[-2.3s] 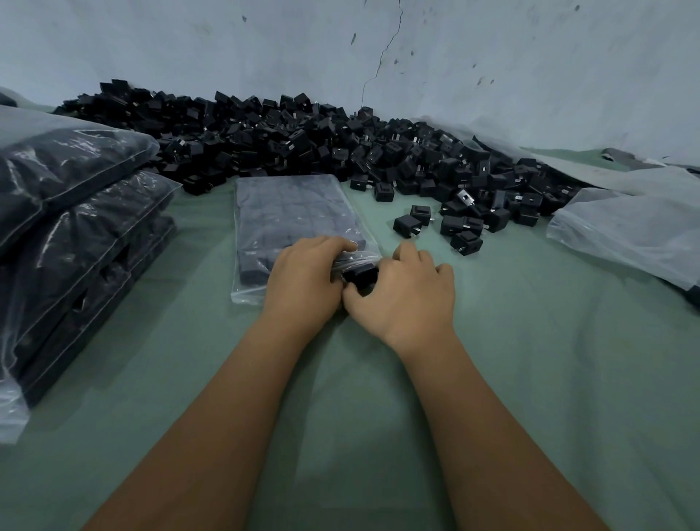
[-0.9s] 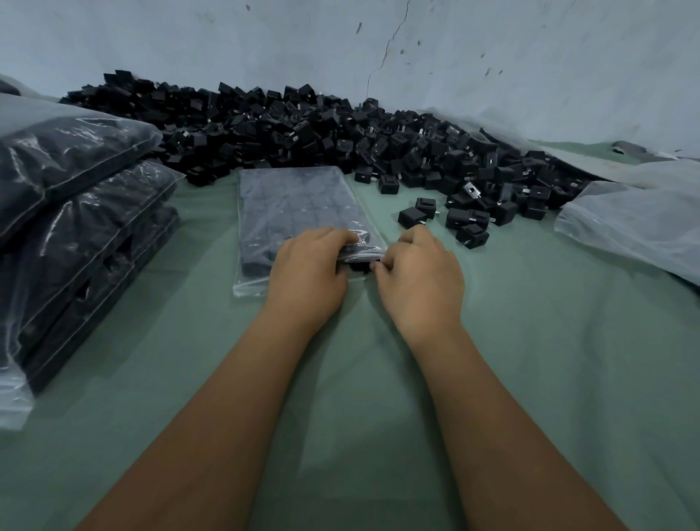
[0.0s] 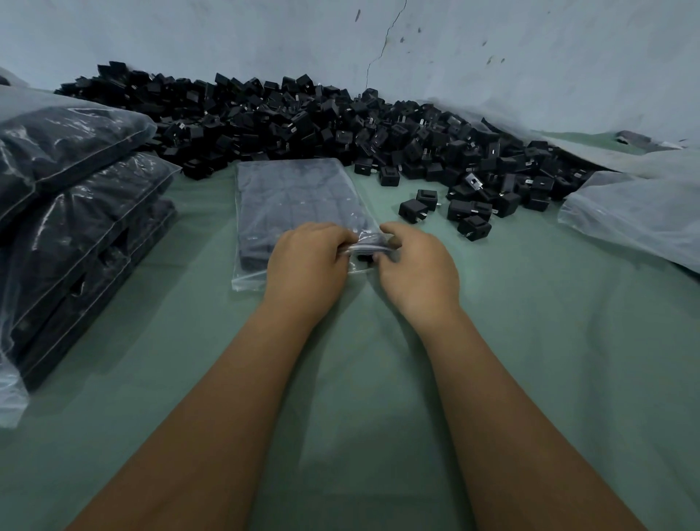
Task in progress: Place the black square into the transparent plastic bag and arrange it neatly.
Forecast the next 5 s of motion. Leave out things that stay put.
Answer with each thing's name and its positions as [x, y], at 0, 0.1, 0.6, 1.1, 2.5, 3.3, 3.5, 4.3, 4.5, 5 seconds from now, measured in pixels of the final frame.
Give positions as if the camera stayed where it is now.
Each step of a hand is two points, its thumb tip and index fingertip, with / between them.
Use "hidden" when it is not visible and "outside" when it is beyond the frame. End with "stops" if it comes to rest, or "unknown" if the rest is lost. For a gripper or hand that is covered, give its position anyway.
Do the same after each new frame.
black cube plug adapter: [474, 228] [474, 228] [474, 228] [474, 228] [474, 228] [452, 227] [448, 232] [339, 256] [333, 250] [338, 248]
left hand: [339, 246]/[354, 234] [340, 243]/[353, 232] [344, 246]/[357, 236] [367, 244]/[370, 248] [343, 256]/[341, 212] [373, 257]/[385, 226] [372, 259]/[385, 225] [326, 229]/[334, 229] [315, 218]/[319, 216] [320, 218]/[325, 216]
right hand: [378, 248]/[378, 227] [379, 246]/[379, 229] [382, 244]/[369, 216] [396, 251]/[380, 231] [392, 251]/[385, 224] [443, 243]/[444, 222] [442, 236]/[446, 213] [331, 260]/[330, 243] [333, 256]/[324, 227] [337, 244]/[329, 235]

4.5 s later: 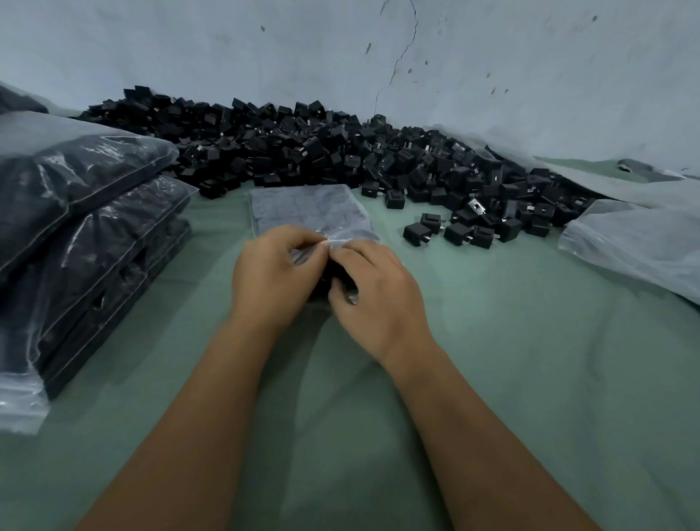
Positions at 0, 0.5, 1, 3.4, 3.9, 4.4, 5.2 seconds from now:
transparent zip bag of black adapters: [312, 233] [312, 235] [314, 237] [299, 218] [298, 225] [308, 231] [312, 236]
left hand: [323, 241]/[327, 239] [327, 241]/[332, 239] [324, 238]/[331, 236] [294, 243]/[280, 258] [294, 242]/[281, 253] [313, 248]/[323, 232] [316, 250]/[328, 253]
right hand: [339, 277]/[331, 250] [343, 266]/[336, 257] [329, 284]/[325, 286] unknown

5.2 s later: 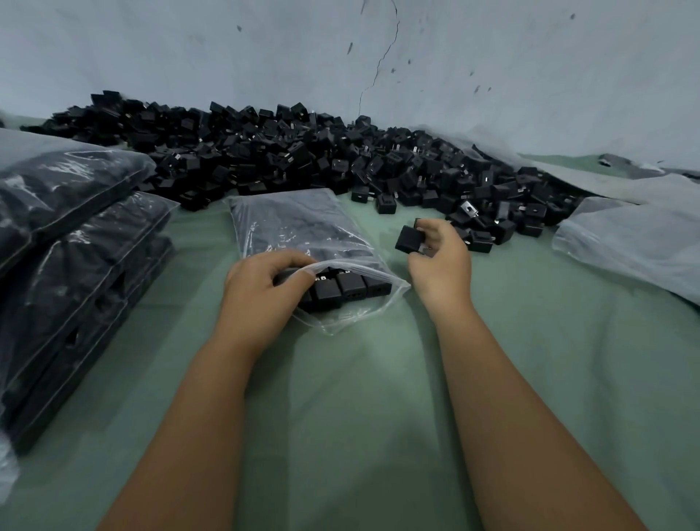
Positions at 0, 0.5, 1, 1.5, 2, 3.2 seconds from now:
transparent zip bag of black adapters: [306, 252] [307, 253] [307, 254] [307, 254] [297, 246] [292, 238]
black cube plug adapter: [410, 240] [399, 257] [394, 261] [405, 249] [330, 272] hidden
left hand: [312, 267]/[323, 268] [311, 268]/[323, 267] [312, 270]/[325, 269] [317, 270]/[328, 263] [311, 253]/[324, 277] [306, 246]/[319, 229]
right hand: [414, 254]/[413, 223] [416, 235]/[422, 248] [425, 264]/[406, 260] [434, 255]/[422, 267] [355, 277]/[355, 282] unknown

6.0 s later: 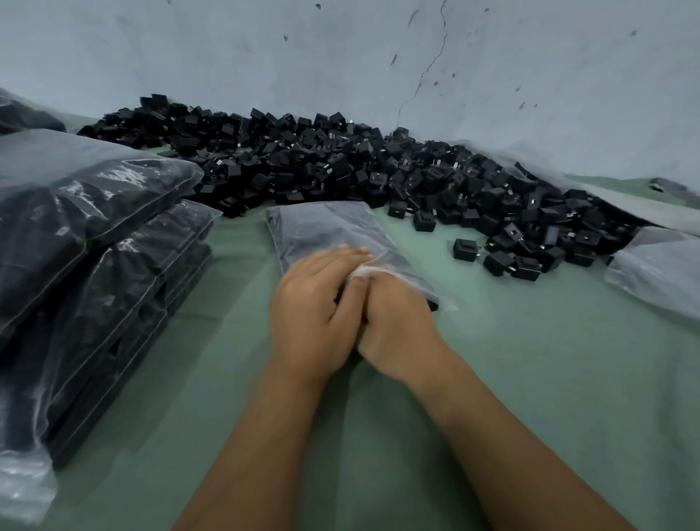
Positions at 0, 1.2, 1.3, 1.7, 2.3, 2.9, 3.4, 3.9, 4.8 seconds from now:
transparent zip bag of black adapters: [341, 254] [356, 265] [356, 266] [357, 268] [354, 270] [355, 270] [347, 263] [348, 264] [339, 252]
black cube plug adapter: hidden [443, 273] [441, 280] [446, 283] [435, 278] [448, 263] [385, 302] [373, 290] hidden
black cube plug adapter: hidden [463, 284] [464, 288] [476, 285] hidden hidden [482, 293] stops
left hand: [355, 262]/[369, 251] [358, 269]/[378, 278] [357, 270]/[377, 279] [354, 271]/[370, 289] [352, 272]/[372, 288] [354, 273]/[371, 288] [352, 271]/[362, 292] [352, 265]/[369, 271] [354, 266]/[366, 250]
right hand: [354, 294]/[354, 289] [442, 286]/[439, 253] [437, 287]/[447, 265] [471, 268]/[468, 268] [453, 282]/[445, 287] [476, 265]/[464, 272] [416, 299]/[409, 307] [370, 315]/[361, 310] unknown

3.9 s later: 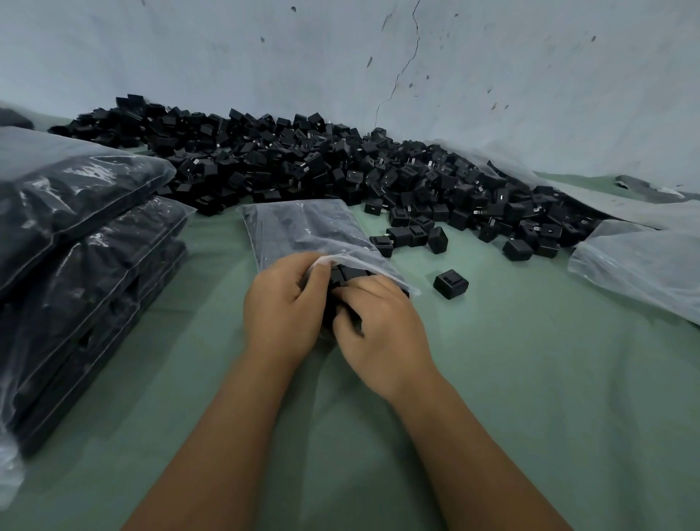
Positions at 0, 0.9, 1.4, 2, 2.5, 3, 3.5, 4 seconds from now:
transparent zip bag of black adapters: [317, 255] [308, 244] [307, 243] [311, 247] [319, 261] [321, 263] [320, 263] [314, 259]
black cube plug adapter: [451, 284] [451, 284] [451, 284] [451, 284] [448, 282] [423, 277] [428, 272] [349, 285]
left hand: [320, 255]/[338, 262] [321, 256]/[334, 242] [326, 255]/[339, 244] [326, 255]/[338, 246] [325, 264]/[339, 272] [326, 263]/[337, 278] [325, 264]/[331, 285] [326, 259]/[334, 285]

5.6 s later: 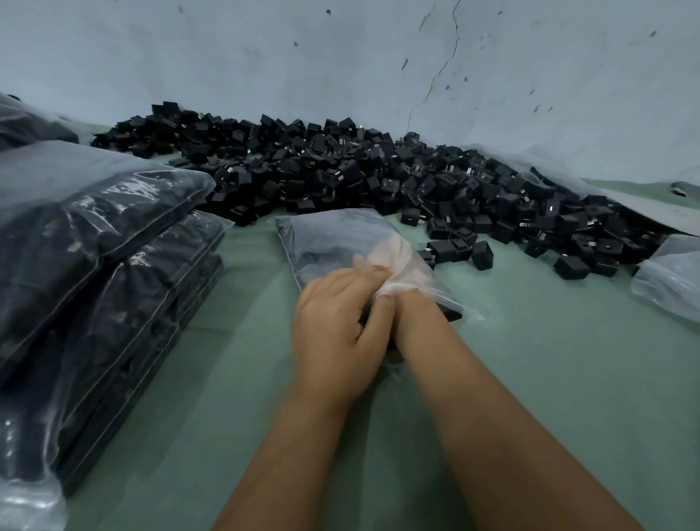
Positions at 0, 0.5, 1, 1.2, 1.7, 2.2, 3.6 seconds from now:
left hand: [378, 286]/[388, 271] [377, 283]/[392, 269] [376, 283]/[390, 274] [375, 281]/[388, 271] [354, 287]/[370, 271] [336, 297]/[351, 272] [345, 272]/[358, 253]

